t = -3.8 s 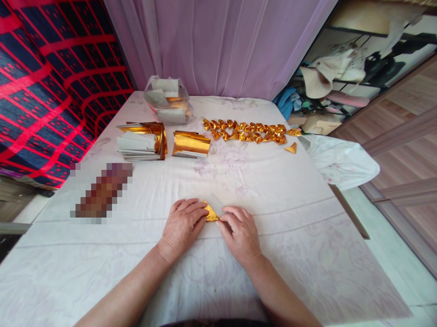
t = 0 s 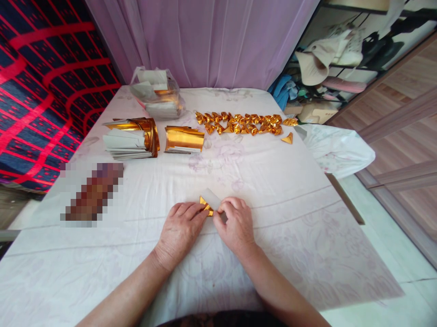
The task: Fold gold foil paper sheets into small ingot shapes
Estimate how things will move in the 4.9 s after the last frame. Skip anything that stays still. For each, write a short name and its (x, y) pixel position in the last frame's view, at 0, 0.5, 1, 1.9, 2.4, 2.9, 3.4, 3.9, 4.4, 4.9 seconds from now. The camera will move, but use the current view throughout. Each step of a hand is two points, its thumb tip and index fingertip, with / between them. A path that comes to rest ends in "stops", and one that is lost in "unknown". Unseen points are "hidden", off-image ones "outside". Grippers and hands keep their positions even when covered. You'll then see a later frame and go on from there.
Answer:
left hand: (203, 218)/(209, 212) (203, 218)/(209, 211) (203, 218)/(209, 211) (204, 218)/(210, 212) (204, 218)/(210, 212) (193, 213)/(202, 212) stops
right hand: (218, 212)/(218, 214) (217, 212)/(217, 214) (214, 213)/(216, 213) (225, 214)/(218, 214) (218, 213)/(211, 213) (213, 213)/(209, 214) (209, 213)/(208, 213) (209, 213)/(207, 210) (217, 216)/(210, 209) (223, 217)/(214, 213)

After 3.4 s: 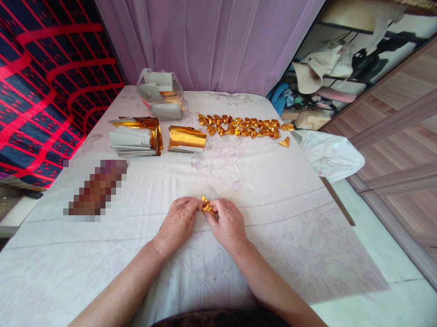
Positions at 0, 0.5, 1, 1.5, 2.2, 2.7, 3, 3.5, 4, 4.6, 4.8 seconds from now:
left hand: (193, 210)/(203, 210) (192, 210)/(203, 210) (192, 211)/(203, 210) (194, 210)/(205, 208) (196, 210)/(205, 199) (200, 212)/(207, 205) (201, 214)/(207, 206) (209, 213)/(207, 209) (209, 216)/(208, 210) (207, 208)/(206, 212) (206, 207)/(205, 210)
right hand: (211, 210)/(209, 210) (210, 211)/(209, 208) (218, 213)/(212, 207) (224, 214)/(215, 210) (223, 217)/(214, 208) (221, 216)/(213, 206) (219, 216)/(214, 207) (221, 217)/(215, 209) (220, 212)/(214, 210) (219, 207)/(218, 210) (220, 205)/(219, 208)

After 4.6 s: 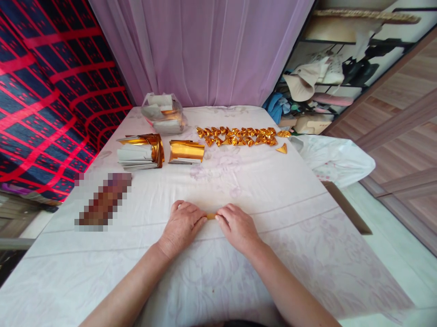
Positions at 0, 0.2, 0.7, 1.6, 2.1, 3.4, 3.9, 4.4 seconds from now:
left hand: (205, 217)/(205, 221) (205, 216)/(204, 219) (204, 214)/(197, 220) (201, 212)/(195, 219) (199, 216)/(209, 211) stops
right hand: (218, 215)/(217, 219) (219, 214)/(218, 217) (219, 213)/(219, 216) (219, 212)/(220, 218) (219, 213)/(214, 213) (215, 226)/(210, 220) (224, 226)/(218, 218) (219, 227)/(213, 219)

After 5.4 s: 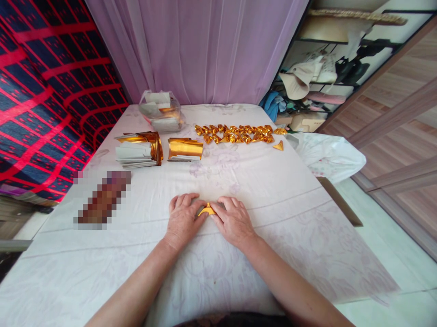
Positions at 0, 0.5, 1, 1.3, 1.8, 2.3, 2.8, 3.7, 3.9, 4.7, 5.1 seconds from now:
left hand: (206, 211)/(207, 206) (205, 212)/(208, 205) (200, 210)/(208, 205) (199, 210)/(208, 205) (199, 210)/(208, 206) (201, 211)/(208, 206) (202, 212)/(206, 205) (201, 208)/(207, 208) (202, 205)/(209, 206) (213, 221)/(216, 217) (207, 217)/(210, 215)
right hand: (213, 214)/(209, 204) (213, 218)/(211, 205) (219, 225)/(216, 210) (219, 223)/(216, 209) (221, 226)/(218, 212) (218, 226)/(218, 217) (229, 212)/(224, 207) (230, 213)/(220, 210) (227, 214)/(219, 211) (228, 218)/(218, 214) (228, 214)/(214, 207)

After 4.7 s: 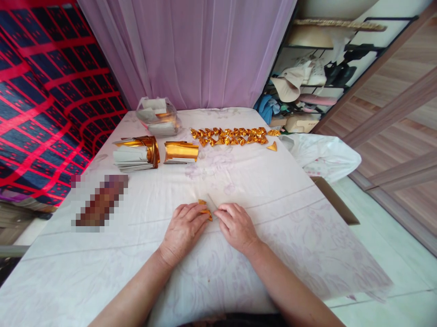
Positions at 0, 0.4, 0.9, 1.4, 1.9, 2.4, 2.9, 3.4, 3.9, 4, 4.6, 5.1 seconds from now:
left hand: (207, 221)/(210, 217) (202, 217)/(205, 216) (202, 220)/(207, 216) (200, 221)/(208, 218) (200, 224)/(207, 218) (199, 228)/(207, 221) stops
right hand: (222, 217)/(213, 214) (222, 214)/(209, 207) (216, 218)/(212, 218) (214, 219)/(212, 220) (214, 215)/(213, 219) stops

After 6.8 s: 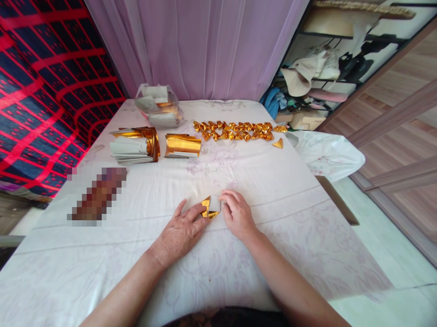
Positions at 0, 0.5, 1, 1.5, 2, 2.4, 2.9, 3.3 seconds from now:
left hand: (201, 225)/(211, 220) (204, 221)/(206, 222) (197, 211)/(202, 212) (201, 218)/(205, 214) (205, 218)/(206, 209) (204, 214)/(206, 212) (203, 220)/(206, 215) (206, 216)/(207, 217)
right hand: (226, 205)/(217, 202) (228, 208)/(217, 199) (221, 211)/(215, 212) (229, 210)/(218, 207) (221, 212)/(214, 210) (218, 212)/(212, 210) (215, 214)/(211, 215) (215, 214)/(212, 214)

